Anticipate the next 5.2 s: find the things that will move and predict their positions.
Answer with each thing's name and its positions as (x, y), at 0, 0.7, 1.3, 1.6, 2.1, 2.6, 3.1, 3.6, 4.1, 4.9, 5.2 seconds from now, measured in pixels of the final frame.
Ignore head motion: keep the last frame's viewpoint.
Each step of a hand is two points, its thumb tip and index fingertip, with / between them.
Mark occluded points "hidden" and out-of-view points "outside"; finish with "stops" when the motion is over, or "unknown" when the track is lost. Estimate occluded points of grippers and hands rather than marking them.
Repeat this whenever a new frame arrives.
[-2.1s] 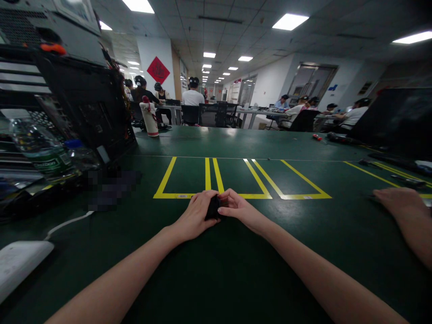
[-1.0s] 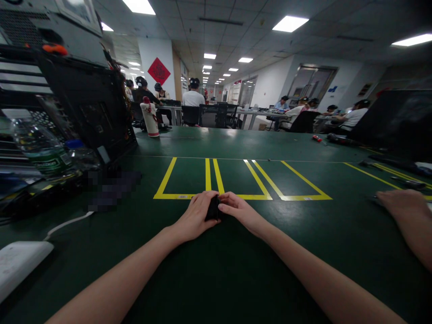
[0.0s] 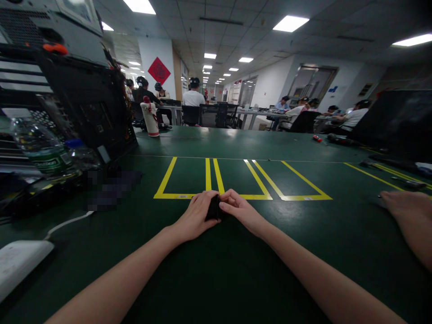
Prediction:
right hand: (222, 205)/(221, 201) (222, 206)/(220, 200) (222, 205)/(220, 199) (223, 216)/(222, 202) (223, 216)/(222, 201) (222, 215)/(221, 202) (222, 210)/(221, 201) (222, 208)/(220, 200) (221, 206)/(220, 200) (221, 217)/(221, 202) (222, 205)/(220, 199)

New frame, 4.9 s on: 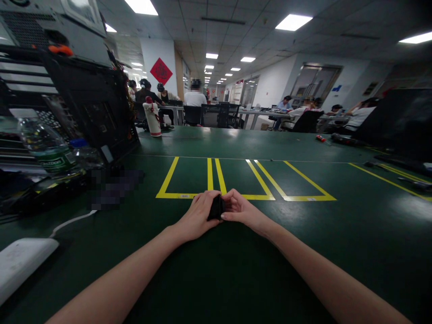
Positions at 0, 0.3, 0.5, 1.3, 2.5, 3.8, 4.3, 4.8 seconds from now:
right hand: (224, 216)/(224, 201) (224, 205)/(222, 199) (224, 213)/(223, 202) (224, 209)/(224, 201) stops

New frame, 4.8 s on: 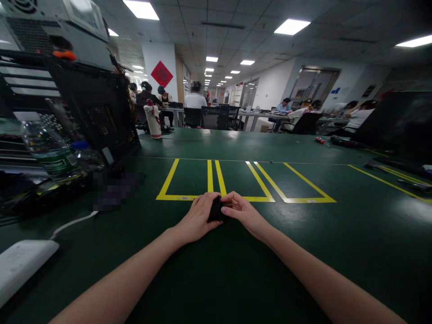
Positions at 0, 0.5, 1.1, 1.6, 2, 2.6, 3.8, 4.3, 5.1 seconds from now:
small black plastic device: (215, 210) (216, 209) (216, 210) (215, 209) (216, 210) (216, 209) (183, 280) outside (193, 231)
left hand: (221, 222)/(224, 197) (221, 222)/(224, 197) (221, 222)/(224, 197) (221, 222)/(224, 197) (221, 222)/(224, 198) (220, 222)/(223, 196) (182, 305)/(189, 249) unknown
right hand: (223, 210)/(223, 201) (225, 208)/(224, 202) (224, 211)/(224, 202) (224, 209)/(223, 201) (223, 216)/(223, 203) (226, 211)/(220, 202) outside/(184, 258) outside (200, 232)/(192, 219)

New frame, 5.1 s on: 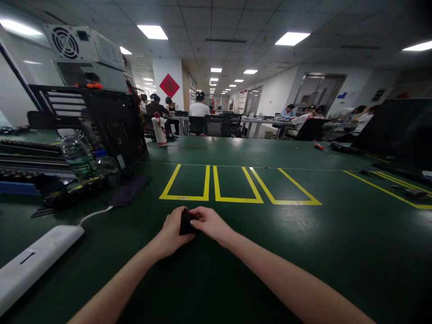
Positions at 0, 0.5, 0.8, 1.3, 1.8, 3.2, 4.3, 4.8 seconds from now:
small black plastic device: (187, 222) (207, 202) stops
left hand: (192, 234)/(188, 210) (211, 212)/(215, 191) stops
right hand: (192, 223)/(186, 213) (213, 205)/(211, 195) stops

